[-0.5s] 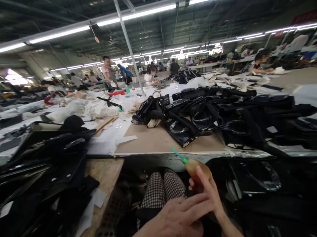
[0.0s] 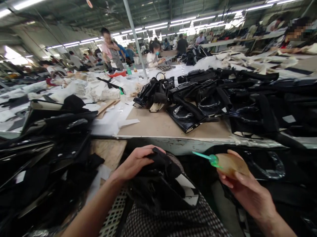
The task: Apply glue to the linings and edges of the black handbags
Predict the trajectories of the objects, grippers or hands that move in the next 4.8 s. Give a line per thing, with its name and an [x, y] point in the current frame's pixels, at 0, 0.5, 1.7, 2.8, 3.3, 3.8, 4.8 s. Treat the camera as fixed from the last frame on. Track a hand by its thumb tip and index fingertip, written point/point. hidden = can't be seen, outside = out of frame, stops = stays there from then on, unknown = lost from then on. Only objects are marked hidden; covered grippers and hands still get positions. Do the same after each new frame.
black handbag: [161, 183] [171, 184] [166, 189] [166, 186] stops
amber glue bottle with green nozzle: [229, 165] [237, 186] [217, 185] [220, 197] [223, 195] [214, 181] [216, 191]
left hand: [156, 160]/[166, 160] [178, 157]/[178, 159] [175, 161]/[178, 160] stops
right hand: [234, 170]/[228, 153] [240, 180]/[235, 173] [219, 190]/[216, 172] [222, 202]/[216, 182] [222, 194]/[218, 181] [214, 186]/[214, 170] [216, 194]/[212, 177]

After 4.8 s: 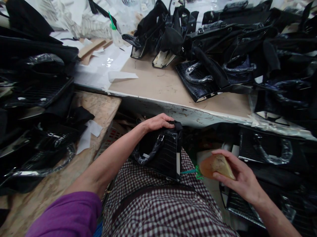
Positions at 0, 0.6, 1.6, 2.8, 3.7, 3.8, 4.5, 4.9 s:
black handbag: [160, 152] [160, 151] [153, 141] [147, 150] [146, 150] [145, 151] [144, 158] [143, 160]
amber glue bottle with green nozzle: [214, 168] [222, 167] [215, 156] [214, 160] [216, 162] [221, 161] [217, 167] [217, 174]
left hand: [175, 129]/[177, 129] [172, 126]/[173, 127] [169, 142]/[174, 145] [161, 155]/[167, 158] [160, 155]/[167, 157] [158, 157]/[167, 160] [156, 173]/[165, 176] [157, 176]/[165, 179]
right hand: [213, 170]/[214, 155] [224, 168]/[221, 153] [215, 158]/[220, 147] [213, 160]/[216, 151] [217, 161]/[219, 153] [222, 160]/[222, 153] [216, 167]/[220, 158] [217, 171]/[217, 164]

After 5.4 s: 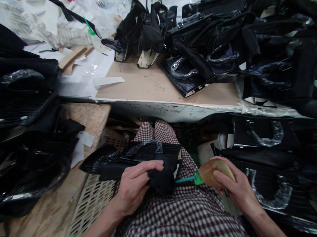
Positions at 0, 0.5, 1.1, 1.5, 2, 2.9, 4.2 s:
black handbag: [137, 165] [137, 164] [137, 162] [136, 162] [138, 156] [164, 172] [155, 149]
amber glue bottle with green nozzle: [215, 174] [212, 164] [210, 163] [213, 164] [241, 162] [240, 157] [201, 128]
left hand: [151, 176]/[159, 178] [152, 174]/[160, 176] [152, 172]/[161, 174] [152, 171]/[161, 171] [148, 145]/[152, 146] [133, 164]/[136, 157] [188, 171]/[196, 168]
right hand: [214, 169]/[213, 161] [212, 163]/[216, 155] [208, 164]/[213, 154] [212, 163]/[216, 154] [253, 158]/[227, 153] [266, 161]/[227, 145] [218, 120]/[194, 129]

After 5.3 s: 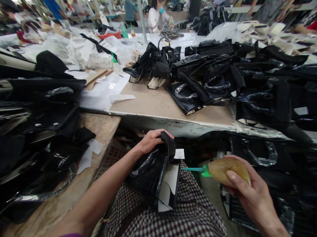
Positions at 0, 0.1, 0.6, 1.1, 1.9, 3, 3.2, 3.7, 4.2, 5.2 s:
black handbag: [156, 172] [156, 173] [158, 176] [158, 176] [159, 174] [159, 173] [159, 173] [159, 171] [158, 169] [128, 186]
amber glue bottle with green nozzle: [226, 171] [224, 170] [217, 164] [219, 180] hidden [228, 190] [228, 194] [229, 194] [230, 172] hidden
left hand: [168, 140]/[173, 139] [168, 141]/[173, 140] [170, 143]/[176, 142] [174, 144]/[179, 145] [173, 143]/[178, 142] [173, 143]/[178, 142] [173, 143]/[178, 142] [173, 142]/[177, 141] [172, 140]/[176, 140] [125, 207]/[134, 199]
right hand: [228, 173]/[227, 159] [224, 171]/[226, 157] [214, 163]/[220, 152] [216, 177]/[216, 164] unknown

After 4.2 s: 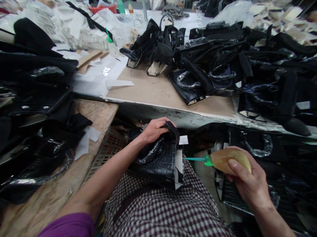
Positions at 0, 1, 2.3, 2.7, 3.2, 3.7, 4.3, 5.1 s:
black handbag: [158, 157] [127, 172] [112, 180] [113, 180] [113, 180] [113, 180] [110, 191] [110, 191]
amber glue bottle with green nozzle: [228, 161] hidden [184, 160] [186, 163] [187, 165] [187, 163] [191, 165] [187, 167]
left hand: [172, 129]/[176, 129] [124, 191]/[133, 184] [128, 180]/[131, 181] [128, 179]/[131, 181] [129, 180]/[132, 182] [128, 180]/[131, 183] [127, 194]/[131, 196] [128, 196]/[132, 198]

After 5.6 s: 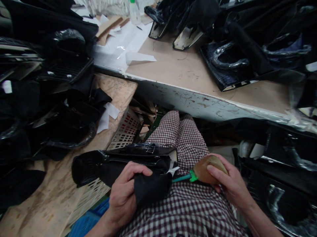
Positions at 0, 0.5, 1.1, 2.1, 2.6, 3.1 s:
black handbag: [128, 170] [127, 169] [128, 167] [149, 163] [141, 188] [141, 182]
amber glue bottle with green nozzle: [209, 170] [208, 164] [209, 170] [255, 180] [242, 190] [216, 187]
left hand: [145, 181]/[150, 186] [146, 178]/[151, 181] [147, 175]/[152, 176] [132, 154]/[138, 155] [127, 194]/[127, 202] [131, 188]/[131, 198]
right hand: [208, 165]/[206, 159] [207, 161]/[209, 155] [209, 164]/[206, 160] [274, 181]/[248, 164] [248, 189]/[234, 171] [216, 185]/[211, 170]

